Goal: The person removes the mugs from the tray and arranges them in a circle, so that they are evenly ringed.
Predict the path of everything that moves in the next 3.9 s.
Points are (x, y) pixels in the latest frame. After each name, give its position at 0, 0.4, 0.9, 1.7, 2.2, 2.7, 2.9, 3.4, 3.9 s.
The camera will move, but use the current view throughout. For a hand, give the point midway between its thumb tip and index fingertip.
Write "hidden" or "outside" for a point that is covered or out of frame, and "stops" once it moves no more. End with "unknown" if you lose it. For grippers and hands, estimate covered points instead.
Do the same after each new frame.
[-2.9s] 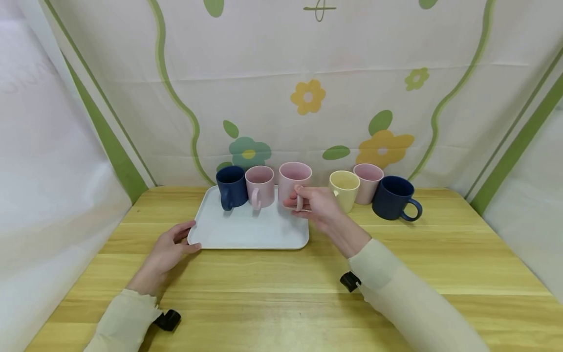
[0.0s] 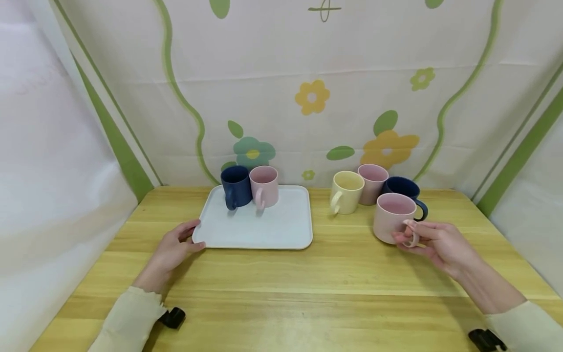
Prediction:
right hand: (407, 230) (410, 230) (419, 230) (427, 228) (428, 226) (439, 213) (440, 204) (397, 192) (340, 184)

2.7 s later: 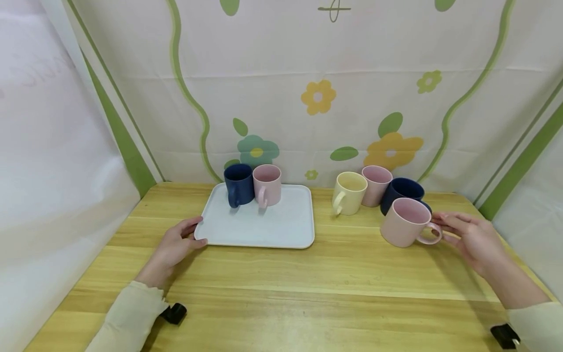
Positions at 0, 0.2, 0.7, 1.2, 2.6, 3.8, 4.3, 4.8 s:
pink mug: (267, 185) (267, 185) (267, 185) (267, 185) (267, 185) (266, 189) (262, 195) (259, 205)
right hand: (442, 216) (444, 206) (402, 194) (345, 184) (269, 193) (260, 199) (258, 207) (260, 219)

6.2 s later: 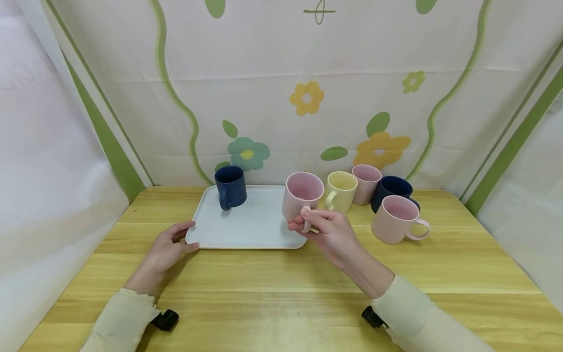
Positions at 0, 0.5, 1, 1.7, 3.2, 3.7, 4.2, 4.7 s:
pink mug: (303, 197) (325, 207) (345, 216) (347, 221) (342, 214) stops
right hand: (299, 218) (325, 231) (345, 235) (345, 229) (325, 225) (325, 224) (334, 227) (333, 219)

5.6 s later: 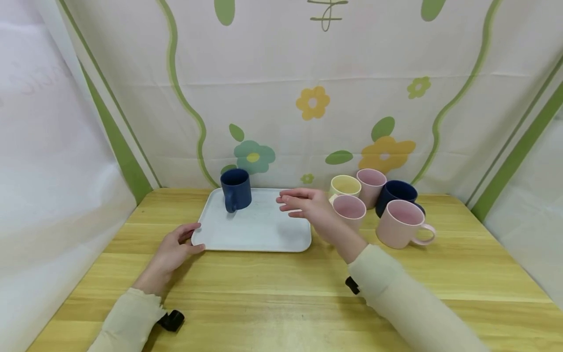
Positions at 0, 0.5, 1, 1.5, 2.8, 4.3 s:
right hand: (280, 196) (260, 198) (247, 199) (243, 201) (226, 201) (235, 208)

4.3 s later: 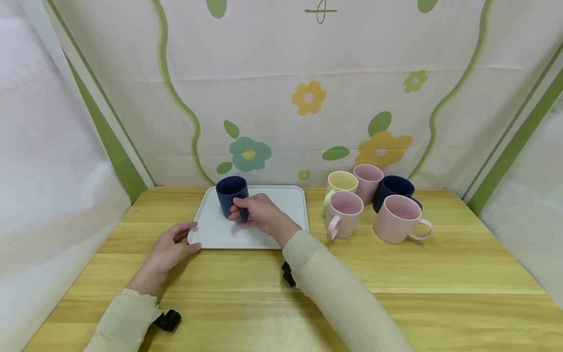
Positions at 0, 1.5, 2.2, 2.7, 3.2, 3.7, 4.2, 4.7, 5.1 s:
navy blue mug: (232, 197) (275, 189) (317, 192) (343, 195) (375, 197) (388, 207) (387, 219) (379, 229) (379, 232)
right hand: (231, 206) (283, 203) (331, 211) (360, 219) (394, 225) (406, 233) (402, 242) (392, 247) (391, 248)

